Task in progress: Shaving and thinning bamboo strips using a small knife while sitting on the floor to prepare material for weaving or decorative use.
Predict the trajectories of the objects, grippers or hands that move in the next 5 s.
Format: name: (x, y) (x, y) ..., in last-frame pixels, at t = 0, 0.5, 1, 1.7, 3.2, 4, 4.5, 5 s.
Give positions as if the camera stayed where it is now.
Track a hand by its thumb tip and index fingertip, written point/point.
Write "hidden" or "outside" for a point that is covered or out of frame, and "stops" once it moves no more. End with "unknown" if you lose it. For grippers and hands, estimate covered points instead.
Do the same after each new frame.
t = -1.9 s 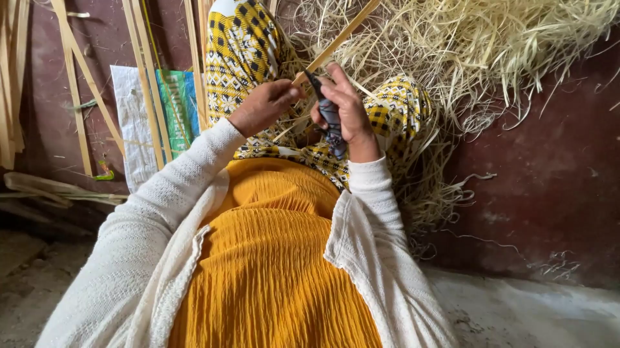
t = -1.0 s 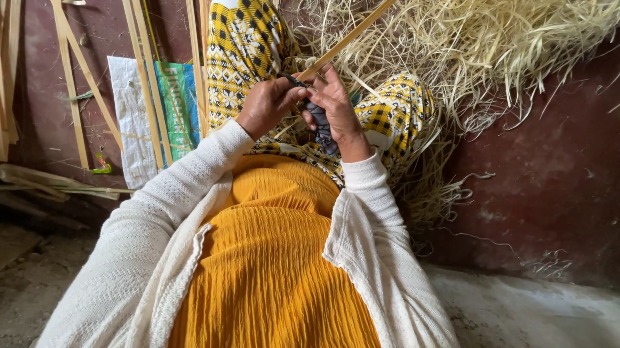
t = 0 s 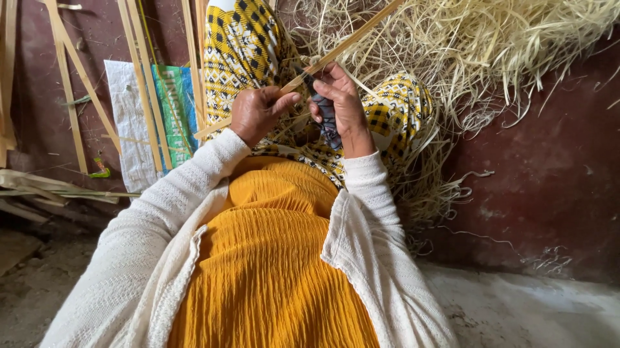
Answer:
long thin bamboo strip: (304, 75) (309, 82) (289, 99) (324, 73) (322, 84) (283, 107) (287, 79) (321, 83)
small knife with dark cloth-wrapped handle: (325, 108) (344, 96) (382, 79) (342, 113) (347, 106) (384, 87) (389, 93) (323, 120)
left hand: (296, 97)/(285, 110) (284, 112)/(268, 130) (263, 122)/(238, 142) (306, 93)/(300, 98) (299, 100)/(286, 119) (256, 125)/(245, 141) (262, 109)/(264, 110) (304, 101)/(301, 101)
right hand: (316, 85)/(314, 68) (341, 74)/(343, 64) (385, 53)/(389, 47) (338, 91)/(339, 57) (341, 80)/(342, 69) (387, 62)/(383, 49) (390, 66)/(393, 34) (315, 100)/(312, 87)

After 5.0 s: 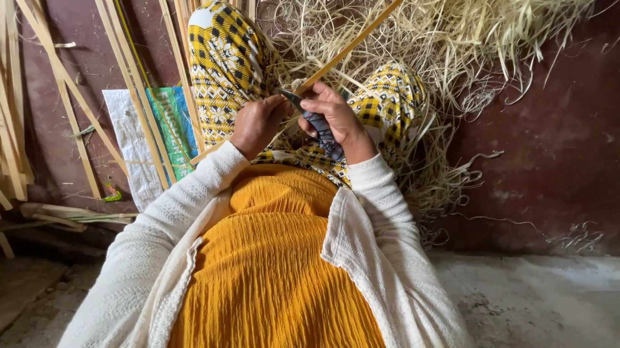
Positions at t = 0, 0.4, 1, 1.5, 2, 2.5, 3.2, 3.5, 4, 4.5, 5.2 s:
long thin bamboo strip: (306, 85) (302, 90) (297, 99) (281, 111) (263, 122) (267, 93) (295, 84) (295, 87) (294, 92) (299, 101) (288, 116)
small knife with dark cloth-wrapped handle: (315, 121) (325, 116) (340, 102) (355, 87) (366, 77) (381, 75) (315, 116) (324, 108) (331, 104) (351, 85) (366, 74)
left hand: (291, 105)/(289, 105) (284, 111)/(287, 113) (274, 128)/(278, 130) (258, 139)/(261, 140) (242, 147)/(246, 148) (246, 120)/(254, 121) (287, 96)/(292, 94) (285, 98)/(289, 111) (285, 108)/(286, 125) (286, 120)/(288, 136) (273, 133)/(275, 150)
right hand: (304, 103)/(300, 90) (314, 97)/(311, 85) (332, 84)/(328, 70) (349, 68)/(348, 57) (360, 55)/(356, 44) (377, 50)/(373, 26) (302, 97)/(300, 85) (309, 90)/(309, 79) (320, 83)/(315, 68) (345, 65)/(345, 52) (362, 50)/(360, 40)

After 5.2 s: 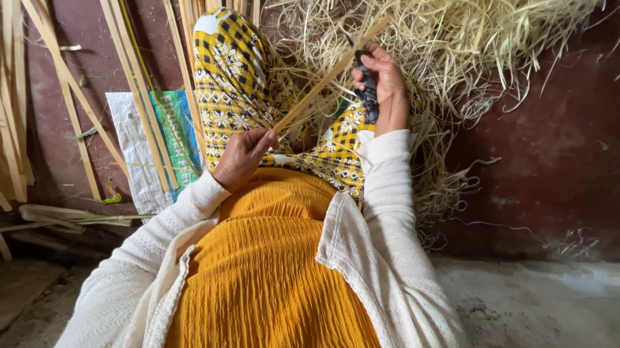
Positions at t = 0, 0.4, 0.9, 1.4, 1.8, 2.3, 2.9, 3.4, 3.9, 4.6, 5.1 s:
long thin bamboo strip: (289, 118) (266, 126) (297, 72) (301, 73) (303, 73) (307, 76) (313, 83) (298, 98) (270, 82) (298, 75) (297, 76)
small knife with dark cloth-wrapped handle: (366, 77) (428, 69) (318, 115) (309, 121) (309, 120) (308, 116) (337, 100) (362, 85) (386, 72) (314, 112) (314, 113)
left hand: (274, 134)/(276, 151) (234, 156)/(241, 165) (284, 106)/(282, 87) (293, 100)/(296, 88) (296, 98)/(295, 94) (296, 98)/(293, 101) (284, 114)/(286, 113) (260, 135)/(263, 132) (261, 111)/(263, 111) (291, 97)/(294, 98) (294, 95)/(294, 101)
right hand: (362, 54)/(360, 44) (437, 46)/(444, 32) (308, 96)/(304, 72) (299, 99)/(297, 76) (299, 98)/(297, 88) (304, 98)/(298, 92) (340, 82)/(342, 78) (371, 63)/(370, 50) (393, 38)/(395, 14) (302, 92)/(301, 76) (302, 93)/(299, 74)

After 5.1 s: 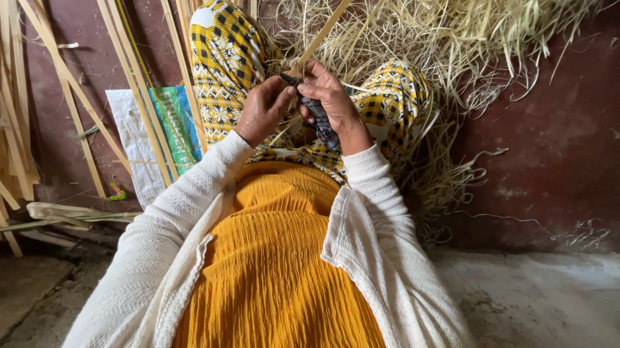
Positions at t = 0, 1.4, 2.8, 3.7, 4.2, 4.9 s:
long thin bamboo strip: (295, 71) (294, 96) (296, 79) (283, 110) (264, 120) (293, 87)
small knife with dark cloth-wrapped handle: (314, 108) (357, 72) (318, 104) (355, 75) (396, 58) (312, 112)
left hand: (293, 91)/(293, 96) (277, 120)/(282, 132) (283, 93)/(286, 94) (267, 132)/(271, 131) (237, 148)/(241, 147) (273, 106)/(277, 103)
right hand: (301, 88)/(298, 69) (357, 46)/(360, 44) (305, 85)/(304, 74) (350, 55)/(347, 41) (399, 29)/(397, 11) (295, 95)/(294, 88)

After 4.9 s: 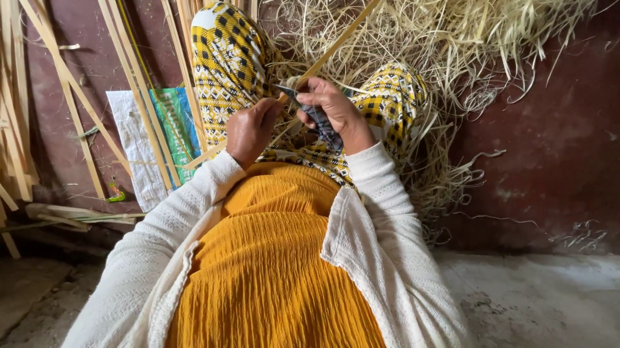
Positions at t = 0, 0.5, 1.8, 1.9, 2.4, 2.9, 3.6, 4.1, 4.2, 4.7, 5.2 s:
long thin bamboo strip: (294, 88) (290, 95) (271, 109) (259, 101) (283, 91) (299, 83) (298, 98) (285, 119) (284, 121) (271, 134) (172, 65)
small knife with dark cloth-wrapped handle: (313, 113) (329, 102) (399, 66) (409, 64) (325, 110) (320, 111) (341, 95) (356, 86) (358, 83) (373, 74) (373, 62)
left hand: (275, 107)/(278, 104) (267, 118)/(270, 116) (240, 145)/(241, 137) (236, 139)/(243, 133) (278, 99)/(283, 109) (283, 99)/(286, 118) (277, 123)/(277, 145) (271, 138)/(269, 161) (270, 140)/(267, 162) (263, 149)/(258, 172) (190, 81)/(194, 85)
right hand: (297, 96)/(295, 89) (314, 84)/(314, 74) (397, 34)/(396, 18) (414, 35)/(413, 26) (308, 90)/(306, 77) (307, 94)/(304, 81) (331, 77)/(325, 65) (347, 64)/(345, 54) (349, 60)/(347, 50) (368, 51)/(366, 45) (372, 36)/(369, 16)

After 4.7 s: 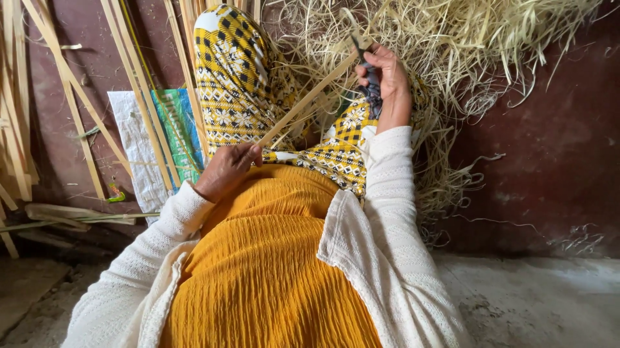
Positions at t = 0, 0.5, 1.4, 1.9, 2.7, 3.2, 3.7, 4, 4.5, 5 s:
long thin bamboo strip: (269, 134) (173, 63) (278, 62) (282, 88) (308, 79) (305, 82) (304, 82) (306, 80) (306, 79) (310, 82)
small knife with dark cloth-wrapped handle: (370, 75) (370, 63) (367, 86) (359, 91) (336, 105) (325, 116) (324, 117) (324, 116) (328, 101) (379, 93)
left hand: (261, 149)/(256, 171) (191, 79)/(194, 83) (180, 63)/(205, 63) (270, 100)/(275, 92) (300, 89)/(306, 99) (309, 94)/(312, 102) (311, 91)/(302, 106) (310, 87)/(303, 103) (311, 85)/(292, 111) (300, 91)/(300, 105)
right hand: (366, 53)/(364, 47) (369, 38)/(366, 19) (369, 62)/(366, 49) (357, 67)/(366, 71) (328, 88)/(324, 75) (315, 99)/(316, 61) (315, 98)/(315, 72) (314, 94)/(313, 77) (321, 81)/(317, 68) (381, 60)/(395, 24)

